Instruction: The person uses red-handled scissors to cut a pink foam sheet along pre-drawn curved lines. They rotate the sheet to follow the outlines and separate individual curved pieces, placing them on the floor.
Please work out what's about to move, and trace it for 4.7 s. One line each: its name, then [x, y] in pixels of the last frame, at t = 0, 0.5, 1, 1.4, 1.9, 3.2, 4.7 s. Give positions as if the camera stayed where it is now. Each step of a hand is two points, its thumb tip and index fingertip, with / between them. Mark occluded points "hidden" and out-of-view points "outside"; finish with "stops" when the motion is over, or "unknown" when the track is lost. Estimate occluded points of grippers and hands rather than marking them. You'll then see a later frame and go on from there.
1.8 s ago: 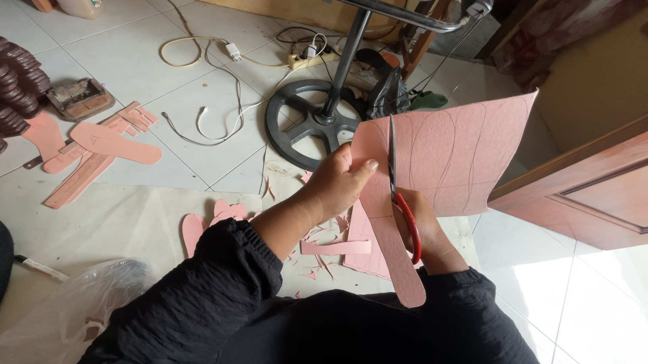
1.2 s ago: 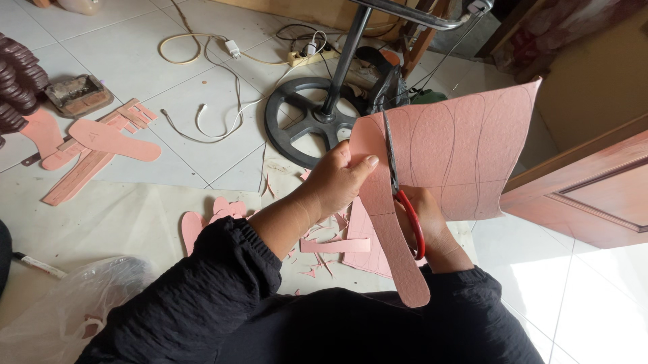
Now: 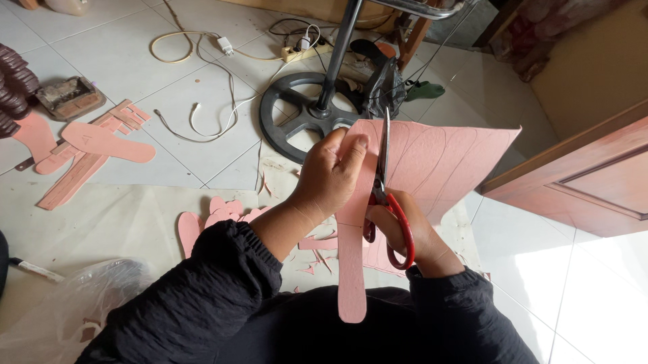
pink foam sheet with drawn outlines: [441, 167] [443, 166] [448, 168] [448, 170] [449, 172] [434, 173] [425, 182]
pink foam insole cutout: [351, 224] [354, 228] [355, 228] [353, 228] [348, 228] [341, 238] [311, 241]
left hand: [365, 138]/[358, 156] [366, 141]/[361, 158] [363, 142]/[358, 154] [362, 142]/[355, 156] [359, 143]/[352, 153] [370, 160]/[369, 159] [370, 171]/[379, 170]

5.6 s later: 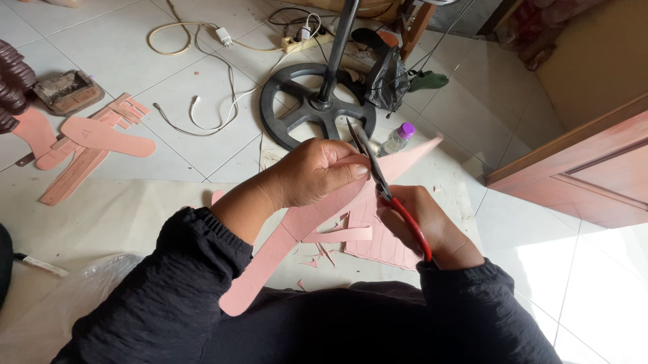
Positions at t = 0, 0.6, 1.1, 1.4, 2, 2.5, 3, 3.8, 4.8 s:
red-handled scissors: [384, 190] [386, 179] [433, 157] [411, 169] [380, 175] [379, 175] [379, 175] [379, 176] [394, 177]
pink foam sheet with drawn outlines: [405, 162] [326, 248] stops
pink foam insole cutout: [294, 231] [301, 245] [335, 114] [300, 137] [275, 138] [276, 147] [273, 150] [266, 143] [272, 129]
left hand: [364, 170]/[372, 170] [374, 224]/[366, 173] [369, 175]/[363, 165] [358, 150]/[367, 150] [342, 139]/[362, 138] [344, 145]/[347, 175] [342, 146]/[347, 175] [341, 143]/[364, 146] [350, 147]/[370, 153]
right hand: [380, 213]/[386, 219] [369, 194]/[362, 198] [401, 162]/[393, 163] [385, 176]/[374, 176] [363, 190]/[352, 185] [362, 192]/[356, 188] [365, 193]/[357, 191] [369, 196]/[367, 201] [380, 194]/[379, 205]

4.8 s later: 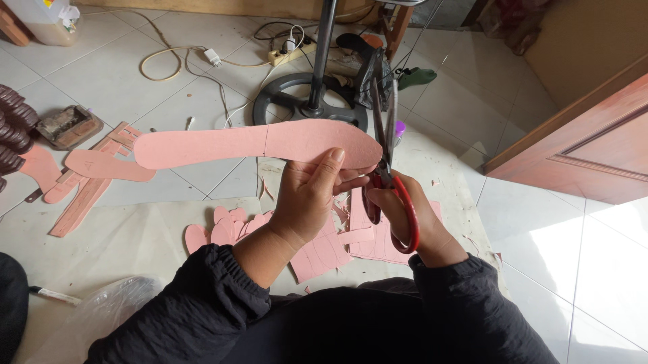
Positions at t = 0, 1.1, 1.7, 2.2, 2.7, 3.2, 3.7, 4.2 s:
red-handled scissors: [385, 174] [373, 174] [425, 156] [459, 145] [446, 155] [419, 163] [431, 176] [415, 173]
pink foam sheet with drawn outlines: [319, 251] [319, 251] [319, 251] [319, 251] [319, 251] [319, 251] [337, 190] [357, 183]
pink foam insole cutout: [261, 141] [246, 125] [301, 134] [350, 143] [247, 186] [235, 230] stops
left hand: [337, 150]/[358, 154] [329, 141]/[352, 149] [344, 151]/[359, 156] [311, 120]/[309, 120] [246, 191]/[242, 188] [214, 287]/[207, 263] [313, 252]/[266, 245] [308, 215]/[301, 216]
right hand: [373, 192]/[373, 203] [366, 201]/[367, 207] [396, 166]/[387, 170] [431, 160]/[425, 162] [423, 166]/[419, 172] [397, 176]/[398, 185] [407, 191]/[408, 206] [395, 186]/[397, 199]

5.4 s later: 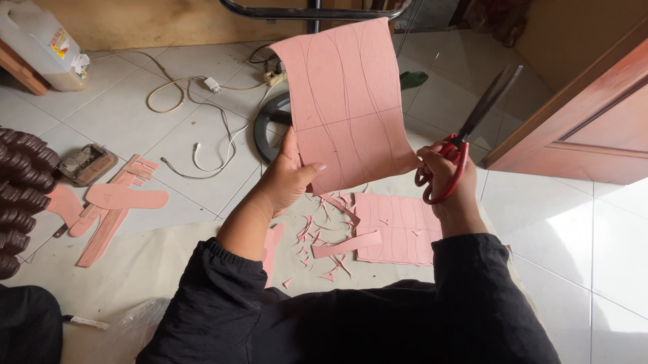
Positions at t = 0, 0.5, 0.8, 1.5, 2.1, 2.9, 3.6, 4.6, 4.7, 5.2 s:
red-handled scissors: [457, 145] [374, 185] [374, 182] [380, 181] [379, 180] [388, 182] [394, 182] [396, 182] [395, 183] [384, 184]
pink foam sheet with drawn outlines: [346, 106] [302, 77] [329, 82] [317, 89] [307, 92] [318, 90] [331, 86] [336, 86] [336, 86] [367, 90]
left hand: [319, 162]/[312, 122] [318, 136]/[310, 121] [340, 142]/[331, 127] [346, 148]/[336, 138] [344, 150]/[333, 143] [347, 148]/[337, 140] [354, 146]/[344, 143] [354, 147]/[343, 144] [354, 146]/[343, 139] [359, 159]/[346, 147]
right hand: [424, 151]/[431, 151] [358, 189]/[364, 198] [353, 192]/[358, 199] [357, 192]/[358, 192] [363, 180]/[355, 192] [371, 185]/[382, 206] [377, 186]/[389, 208] [379, 191]/[397, 215] [378, 191]/[396, 215] [373, 189]/[381, 219]

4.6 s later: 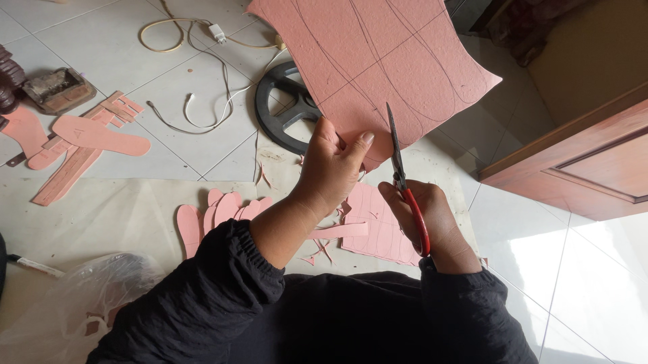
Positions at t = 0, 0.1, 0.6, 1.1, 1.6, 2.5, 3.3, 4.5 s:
red-handled scissors: [401, 180] [400, 180] [391, 180] [386, 181] [387, 180] [364, 190] [362, 184] [359, 182]
pink foam sheet with drawn outlines: [377, 63] [377, 63] [410, 76] [391, 77] [391, 75] [354, 75] [386, 101] [383, 99]
left hand: [369, 134]/[356, 129] [369, 133]/[358, 124] [371, 148]/[359, 133] [365, 144]/[355, 132] [363, 144]/[357, 127] [326, 122]/[325, 118] [340, 145]/[346, 134] [338, 147]/[341, 136]
right hand: [382, 186]/[395, 213] [381, 186]/[394, 213] [380, 183]/[380, 215] [373, 180]/[376, 218] [372, 181]/[383, 220] [359, 186]/[350, 224] [364, 181]/[344, 215] [365, 181]/[345, 210]

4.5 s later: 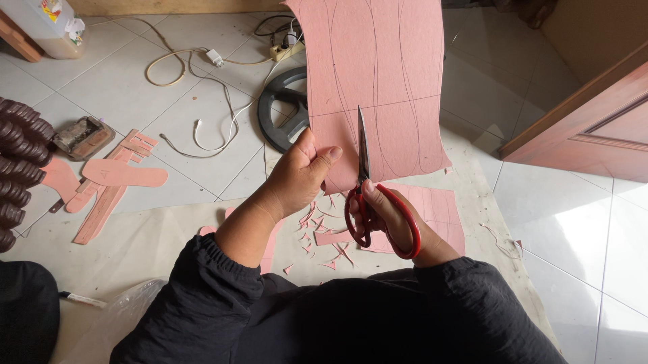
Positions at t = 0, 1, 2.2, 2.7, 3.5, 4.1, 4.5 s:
pink foam sheet with drawn outlines: [376, 93] [377, 90] [365, 91] [378, 94] [371, 94] [369, 94] [362, 95]
left hand: [337, 150]/[341, 138] [341, 150]/[343, 141] [329, 135]/[334, 134] [335, 132]/[334, 134] [332, 131]/[327, 141] [333, 131]/[328, 139] [325, 128]/[328, 131]
right hand: [369, 180]/[355, 212] [362, 181]/[376, 226] [358, 193]/[371, 222] [358, 201]/[361, 225] [363, 206]/[368, 224] [365, 202]/[365, 214] [360, 201]/[363, 215]

